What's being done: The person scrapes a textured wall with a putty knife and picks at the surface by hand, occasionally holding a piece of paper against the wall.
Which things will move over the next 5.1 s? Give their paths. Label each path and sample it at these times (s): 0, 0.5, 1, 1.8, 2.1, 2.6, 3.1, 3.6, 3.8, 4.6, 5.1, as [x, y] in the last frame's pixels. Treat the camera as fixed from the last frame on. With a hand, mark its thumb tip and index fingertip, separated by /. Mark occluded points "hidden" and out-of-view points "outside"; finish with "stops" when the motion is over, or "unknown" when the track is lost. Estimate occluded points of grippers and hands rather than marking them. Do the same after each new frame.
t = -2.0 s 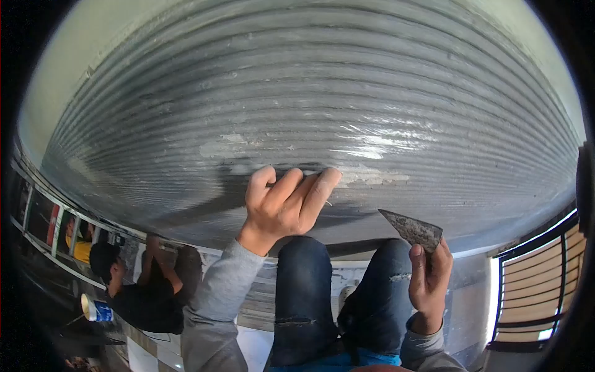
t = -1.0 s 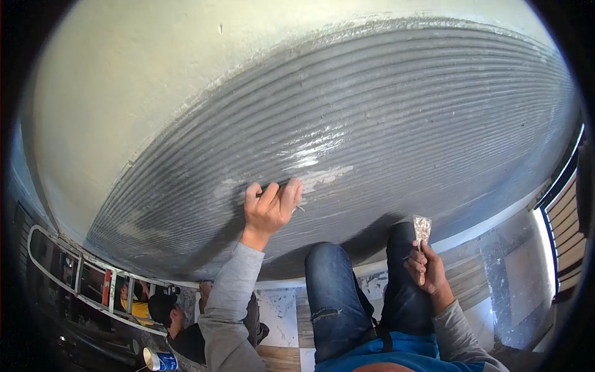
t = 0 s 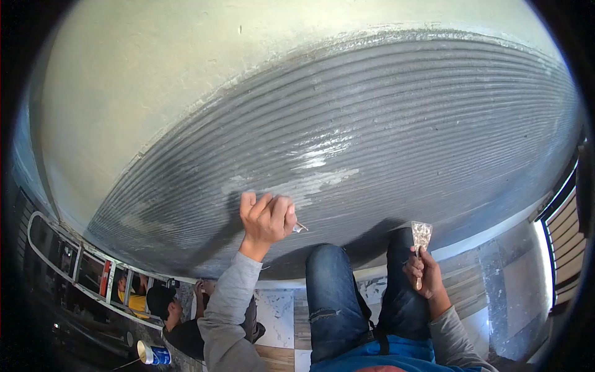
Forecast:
metal putty knife with wooden handle: [421, 242] [421, 242] [382, 209] [379, 207] [348, 205] [357, 206] stops
small piece of sandpaper: [298, 227] [278, 210] [335, 255] [342, 242] [319, 236] [331, 247] [330, 248] [329, 251] [327, 250] [334, 248] [335, 246]
left hand: [292, 200]/[285, 209] [273, 174]/[266, 186] [339, 208]/[340, 206] [349, 200]/[347, 196] [320, 198]/[333, 199] [334, 201]/[342, 212] [333, 201]/[341, 214] [334, 202]/[340, 215] [333, 201]/[338, 215] [336, 199]/[341, 203] [334, 194]/[338, 210]
right hand: [424, 246]/[413, 249] [424, 247]/[411, 250] [381, 218]/[366, 221] [369, 216]/[365, 195] [358, 226]/[368, 189] [343, 241]/[377, 190] [345, 240]/[376, 188] [346, 238]/[368, 186] [342, 240]/[373, 188] [340, 238]/[372, 190] [342, 235]/[372, 188]

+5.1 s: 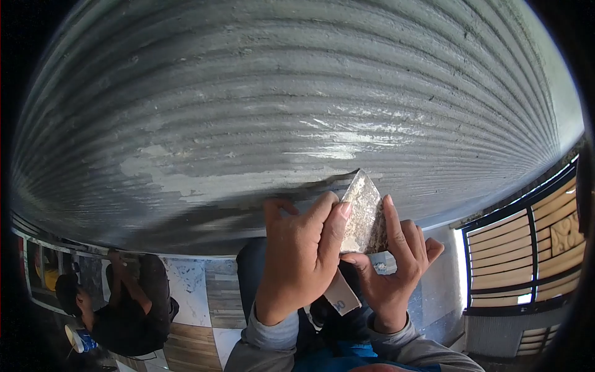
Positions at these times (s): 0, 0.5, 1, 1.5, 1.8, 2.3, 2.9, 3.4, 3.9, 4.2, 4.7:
metal putty knife with wooden handle: [366, 221] [368, 209] [366, 208] [279, 243] [277, 244] [276, 251] [282, 258] stops
small piece of sandpaper: [339, 293] [350, 264] [354, 252] [260, 295] [259, 299] [259, 306] stops
left hand: [344, 208]/[336, 229] [346, 199]/[333, 215] [345, 198]/[334, 209] [236, 221]/[246, 223] [225, 221]/[240, 233] [230, 233]/[240, 247] [243, 240]/[252, 253] [246, 239]/[256, 252] [246, 240]/[255, 253] [246, 242]/[254, 251] [246, 241]/[255, 245]
right hand: [333, 264]/[387, 203] [342, 241]/[385, 191] [350, 232]/[384, 188] [371, 215]/[383, 202] [361, 184]/[363, 172] [351, 169]/[368, 164] [354, 173]/[367, 170] [358, 171]/[377, 169] [349, 168]/[371, 168] [365, 165]/[377, 172] [367, 167]/[386, 173]

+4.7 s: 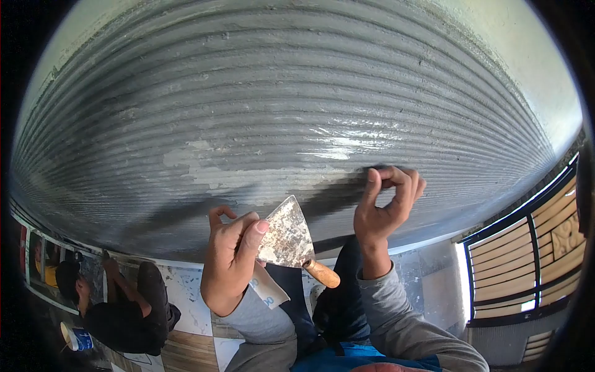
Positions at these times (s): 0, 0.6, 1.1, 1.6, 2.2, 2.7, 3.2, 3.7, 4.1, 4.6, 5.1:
metal putty knife with wooden handle: [291, 242] [290, 243] [290, 243] [345, 221] [352, 220] stops
small piece of sandpaper: [267, 286] [265, 287] [265, 288] [324, 269] [330, 268] [331, 262] [331, 264] [328, 267] stops
left hand: [263, 223]/[268, 231] [259, 222]/[261, 240] [257, 221]/[263, 239] [315, 199]/[317, 207] [322, 200]/[326, 216] [322, 196]/[325, 210] [322, 195]/[324, 213] [321, 198]/[326, 210] [322, 198]/[325, 215] stops
right hand: [361, 170]/[376, 173] [357, 173]/[378, 185] [370, 176]/[387, 191] [345, 263]/[365, 220] [358, 254]/[375, 215] [346, 250]/[366, 214] [349, 248]/[370, 213] [351, 252]/[371, 215] [354, 252]/[373, 214] [359, 255]/[376, 215] [360, 254]/[377, 214]

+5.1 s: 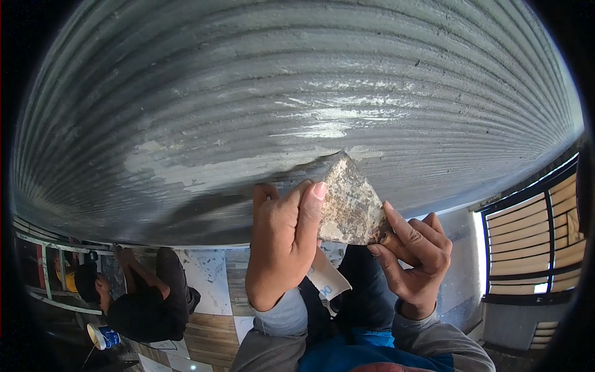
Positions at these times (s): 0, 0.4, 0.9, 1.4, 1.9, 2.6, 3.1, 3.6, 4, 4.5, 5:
metal putty knife with wooden handle: [355, 210] [357, 208] [360, 208] [358, 211] [357, 212] [358, 207] [352, 193] [348, 191] [347, 188] [339, 203] [333, 212]
small piece of sandpaper: [325, 274] [333, 270] [337, 269] [333, 273] [328, 272] [334, 268] [337, 253] [333, 252] [332, 249] [316, 255] [351, 209]
left hand: [315, 190]/[326, 205] [318, 184]/[325, 201] [323, 182]/[331, 196] [321, 184]/[325, 201] [318, 188]/[325, 200] [318, 180]/[324, 197] [318, 175]/[319, 192] [319, 171]/[322, 180] [319, 171]/[321, 179] [294, 177]/[296, 181] [344, 154]/[343, 151]
right hand: [368, 250]/[388, 203] [365, 247]/[387, 198] [368, 247]/[390, 198] [366, 250]/[387, 204] [362, 248]/[385, 203] [368, 243]/[388, 199] [361, 221]/[378, 188] [363, 216]/[379, 187] [360, 211]/[377, 185] [350, 216]/[372, 195] [338, 227]/[350, 207]

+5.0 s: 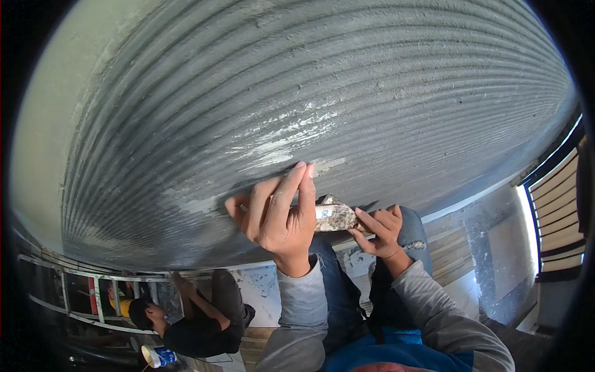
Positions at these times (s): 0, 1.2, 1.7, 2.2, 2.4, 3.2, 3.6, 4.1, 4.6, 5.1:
metal putty knife with wooden handle: [342, 217] [336, 215] [337, 215] [336, 214] [335, 213] [338, 218] [351, 230] [339, 206] stops
small piece of sandpaper: [323, 214] [313, 216] [297, 210] hidden hidden hidden [292, 249] [297, 258] [304, 246] hidden
left hand: [310, 168]/[303, 167] [301, 169]/[291, 171] [277, 169]/[271, 171] [297, 173]/[296, 171] [301, 171]/[299, 171] [292, 174]/[293, 170] [278, 189]/[276, 181] [297, 191]/[294, 174] [299, 189]/[299, 167] [305, 192]/[303, 168]
right hand: [351, 229]/[356, 209] [351, 227]/[359, 216] [350, 227]/[358, 217] [351, 227]/[359, 218] [352, 227]/[359, 217] [353, 232]/[361, 221] [368, 241]/[374, 222] [370, 218]/[373, 196] [367, 218]/[372, 195] [363, 218]/[373, 195]

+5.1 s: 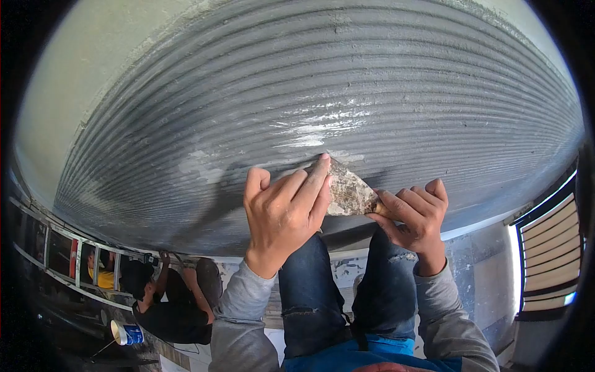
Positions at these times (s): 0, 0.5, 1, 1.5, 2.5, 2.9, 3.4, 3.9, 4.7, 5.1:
metal putty knife with wooden handle: [353, 194] [353, 198] [360, 195] [356, 196] [354, 196] [357, 197] [357, 195] [365, 223] [355, 239] [353, 238]
left hand: [326, 178]/[329, 156] [324, 181]/[327, 156] [335, 187]/[327, 152] [331, 187]/[331, 154] [330, 185]/[331, 151] [329, 183]/[339, 151] [330, 183]/[336, 152] [343, 204]/[350, 176] [330, 147]/[322, 153] [328, 142]/[319, 146]
right hand: [370, 213]/[382, 193] [369, 217]/[382, 196] [378, 221]/[395, 199] [372, 220]/[385, 200] [366, 221]/[382, 202] [367, 221]/[384, 202] [368, 218]/[385, 198] [374, 240]/[389, 224] [368, 254]/[375, 244] [368, 253]/[375, 243]

